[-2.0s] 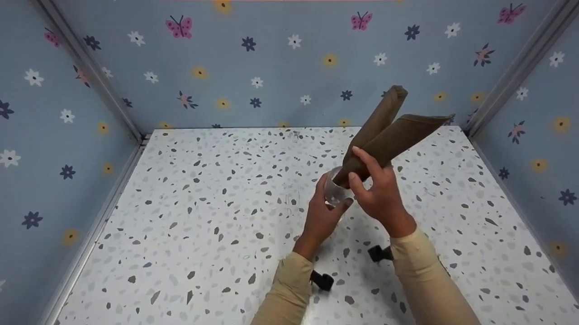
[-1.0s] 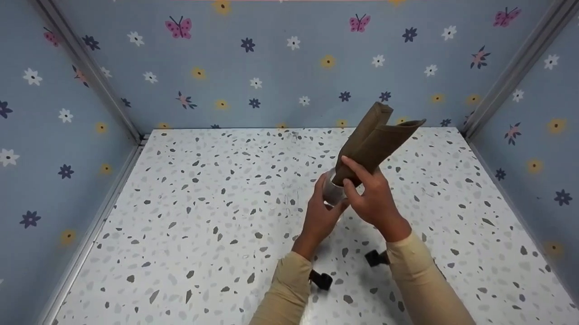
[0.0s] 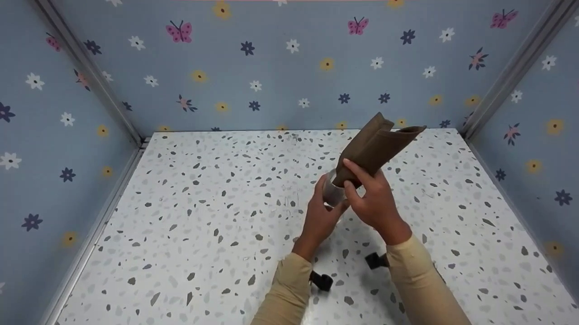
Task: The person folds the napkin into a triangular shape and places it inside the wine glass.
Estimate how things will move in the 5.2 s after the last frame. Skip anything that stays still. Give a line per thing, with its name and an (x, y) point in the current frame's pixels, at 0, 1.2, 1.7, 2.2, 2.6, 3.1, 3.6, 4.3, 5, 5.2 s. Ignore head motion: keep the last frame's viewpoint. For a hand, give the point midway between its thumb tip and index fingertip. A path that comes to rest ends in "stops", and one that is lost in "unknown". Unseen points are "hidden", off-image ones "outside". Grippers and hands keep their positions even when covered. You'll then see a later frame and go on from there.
brown cloth napkin: (369, 151) (372, 159) (373, 162) (374, 164) (375, 165) (375, 165) (376, 169) (375, 170) (376, 175) (375, 176)
right hand: (338, 167) (342, 165) (342, 167) (340, 171) (340, 173) (340, 173) (342, 175) stops

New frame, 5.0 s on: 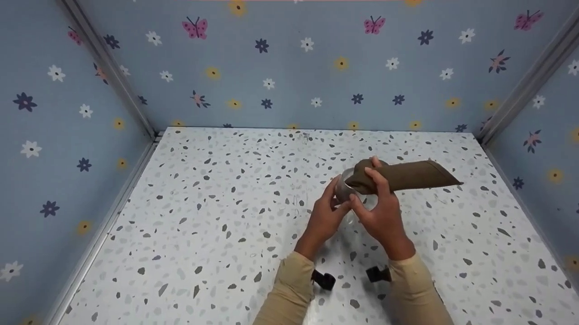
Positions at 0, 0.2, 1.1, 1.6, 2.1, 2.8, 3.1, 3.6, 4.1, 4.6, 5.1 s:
left hand: (340, 183) (340, 185) (340, 183) (339, 186) (337, 187) (333, 186) (330, 185) (327, 180) (340, 179) (366, 183) (374, 180)
right hand: (352, 178) (351, 179) (353, 176) (355, 178) (362, 178) (373, 180) (373, 180) (372, 179) stops

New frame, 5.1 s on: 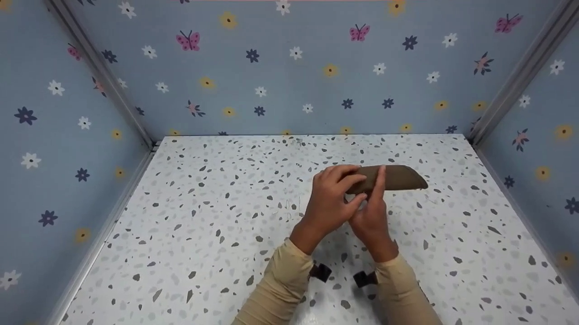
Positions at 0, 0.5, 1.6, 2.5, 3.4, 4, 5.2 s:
brown cloth napkin: (370, 179) (370, 178) (362, 160) (352, 159) (334, 160) (330, 166) (322, 172)
left hand: (360, 181) (359, 175) (345, 157) (333, 154) (321, 148) (316, 144) (300, 152)
right hand: (357, 177) (355, 178) (345, 179) stops

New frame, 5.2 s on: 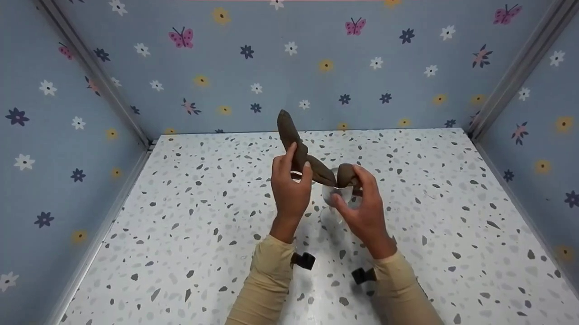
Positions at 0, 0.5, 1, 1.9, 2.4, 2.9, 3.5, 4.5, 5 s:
brown cloth napkin: (318, 169) (319, 170) (322, 170) (320, 175) (322, 176) (324, 177) stops
left hand: (296, 149) (297, 149) (309, 153) (304, 165) (306, 167) (313, 173) (313, 175) stops

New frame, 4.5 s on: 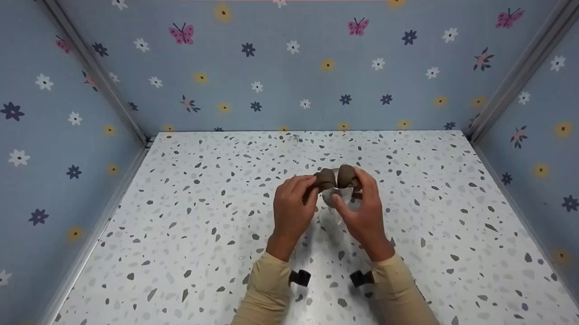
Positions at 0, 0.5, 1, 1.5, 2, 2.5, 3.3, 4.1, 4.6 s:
left hand: (310, 178) (310, 178) (307, 179) (296, 183) (284, 180) (272, 182) (273, 190) (272, 200) (275, 204)
right hand: (338, 178) (338, 178) (338, 179) (340, 178) (341, 178) (345, 177) (358, 183) (355, 203) (357, 208)

